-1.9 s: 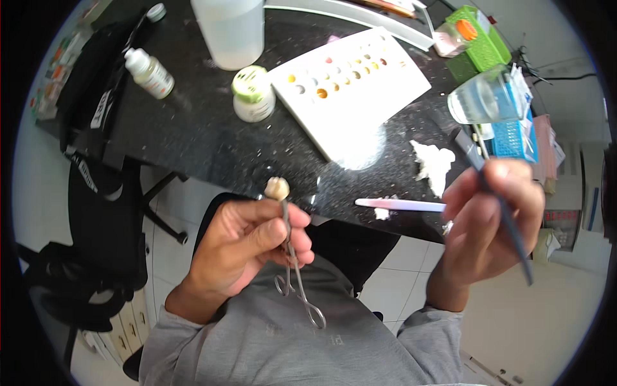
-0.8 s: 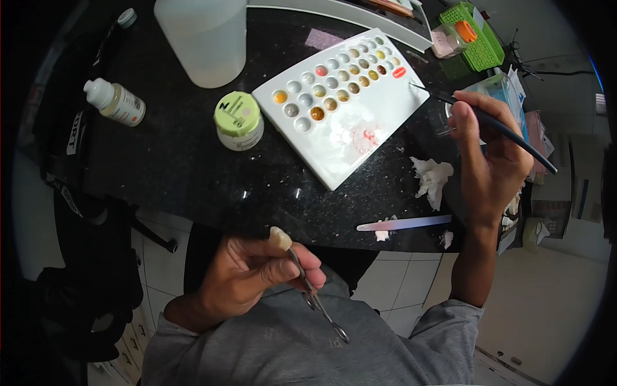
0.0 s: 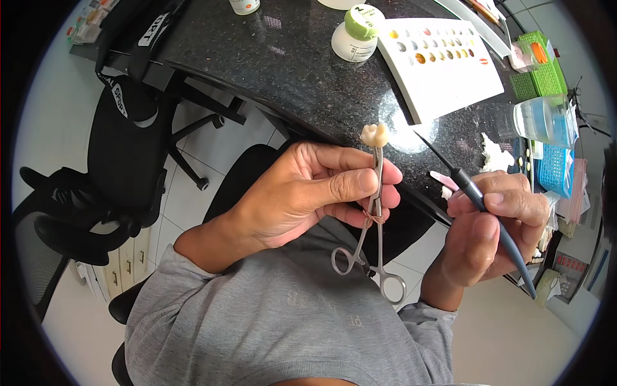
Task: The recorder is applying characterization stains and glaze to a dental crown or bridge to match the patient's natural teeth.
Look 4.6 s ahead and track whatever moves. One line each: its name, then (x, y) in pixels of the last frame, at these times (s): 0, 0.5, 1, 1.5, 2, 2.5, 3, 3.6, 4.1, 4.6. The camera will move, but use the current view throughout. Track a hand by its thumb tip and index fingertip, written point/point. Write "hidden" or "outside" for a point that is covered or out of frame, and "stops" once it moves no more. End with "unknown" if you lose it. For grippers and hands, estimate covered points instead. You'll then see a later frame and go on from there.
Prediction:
metal locking forceps: (374, 214) (372, 216) (369, 217) (373, 203) (368, 199) (372, 196) (363, 200) stops
ceramic dental bridge: (375, 135) (375, 135) (375, 135) (381, 154) (380, 156) (384, 163) (346, 180) (347, 189) (378, 162) (376, 151)
fine brush with dark blue handle: (480, 205) (465, 209) (460, 211) (477, 212) (456, 217) (463, 221) (565, 143) (546, 127) (545, 191) (466, 219)
right hand: (474, 211)/(497, 193) (454, 216)/(471, 199) (446, 211)/(466, 195) (466, 224)/(489, 208) (442, 228)/(460, 212) (449, 231)/(468, 219) (548, 124)/(549, 116) (527, 109)/(529, 104) (548, 212)/(555, 169) (452, 219)/(468, 202)

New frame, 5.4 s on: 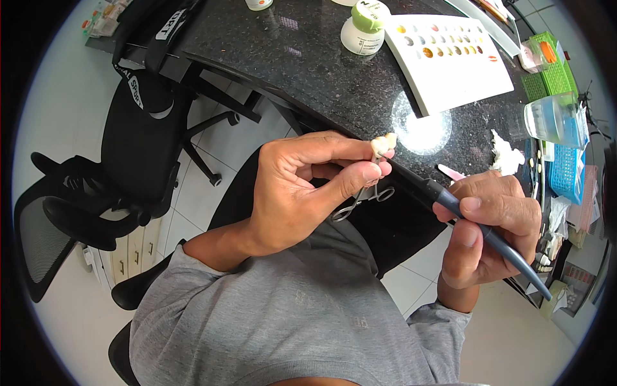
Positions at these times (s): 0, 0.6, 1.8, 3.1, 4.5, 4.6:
metal locking forceps: (367, 191) (367, 191) (367, 191) (368, 190) (355, 196) (355, 196)
ceramic dental bridge: (384, 145) (383, 146) (380, 147) (378, 146) (372, 117) (372, 117)
fine brush with dark blue handle: (470, 216) (470, 215) (472, 209) (478, 206) (458, 204) (458, 204)
left hand: (374, 168)/(382, 154) (372, 171)/(383, 150) (371, 169)/(381, 152) (369, 171)/(378, 152) (360, 149)/(387, 156) (360, 149)/(387, 156)
right hand: (450, 214)/(472, 196) (449, 213)/(471, 198) (454, 209)/(472, 193) (461, 207)/(475, 187) (438, 199)/(459, 181) (439, 200)/(460, 183)

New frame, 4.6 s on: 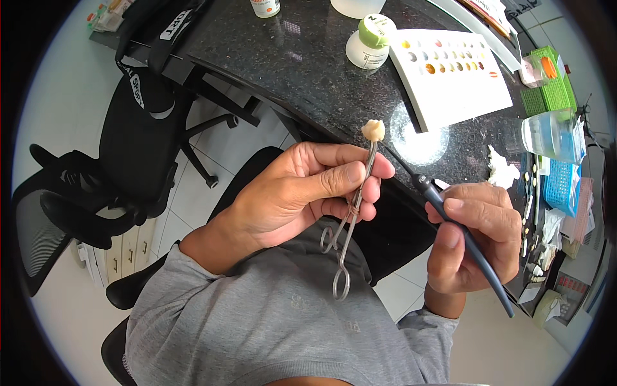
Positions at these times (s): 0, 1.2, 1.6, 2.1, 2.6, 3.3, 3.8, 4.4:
metal locking forceps: (354, 207) (374, 202) stops
fine brush with dark blue handle: (453, 218) (454, 213) (450, 225) (449, 220) (453, 215) (448, 218) (459, 210) (439, 221)
right hand: (435, 214)/(456, 198) (439, 215)/(457, 198) (434, 217)/(454, 202) (433, 217)/(451, 201) (430, 212)/(450, 196) (424, 213)/(442, 197) (429, 220)/(454, 203) (420, 221)/(440, 205)

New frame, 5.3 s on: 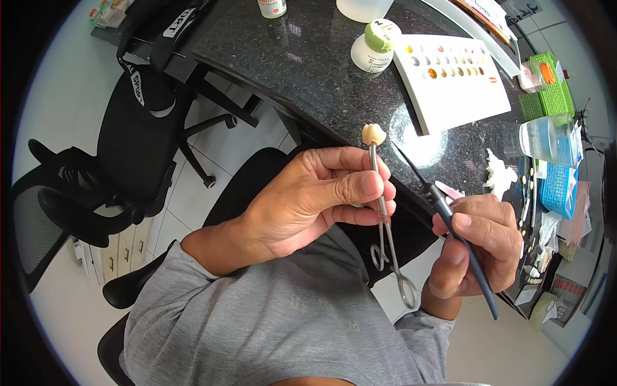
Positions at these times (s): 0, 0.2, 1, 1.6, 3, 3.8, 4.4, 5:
metal locking forceps: (382, 210) (381, 212) (367, 197) (369, 196) (304, 182) (253, 149) (256, 143) (258, 148)
ceramic dental bridge: (373, 134) (374, 135) (379, 148) (379, 149) (311, 142) (244, 118) (249, 115) (252, 118)
fine brush with dark blue handle: (452, 222) (447, 218) (453, 227) (440, 225) (516, 162) stops
left hand: (371, 166)/(380, 182) (373, 169)/(378, 184) (370, 185)/(364, 169) (376, 182)/(368, 166) (308, 160)/(304, 147) (247, 131)/(245, 120) (251, 126)/(248, 117) (253, 127)/(253, 119)
right hand: (441, 229)/(461, 215) (435, 224)/(453, 209) (439, 228)/(459, 213) (422, 224)/(441, 212) (540, 176)/(547, 176) outside stops

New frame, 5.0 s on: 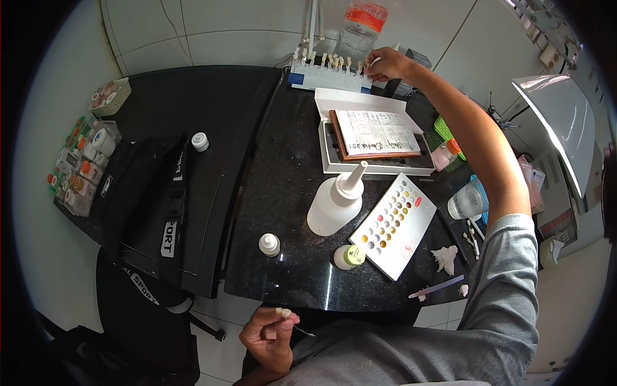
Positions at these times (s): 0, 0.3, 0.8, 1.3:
metal locking forceps: (299, 329) (298, 330) (303, 346) (362, 371)
ceramic dental bridge: (283, 313) (283, 314) (281, 325) (355, 331)
tooth shade guide tab: (370, 65) (372, 61) (383, 36) (424, 342)
left hand: (290, 320)/(283, 312) (290, 322)/(282, 314) (290, 337)/(282, 325) (357, 344)/(360, 338)
right hand: (363, 71)/(367, 68) (367, 66)/(369, 63) (370, 37)/(372, 38) (423, 339)/(430, 333)

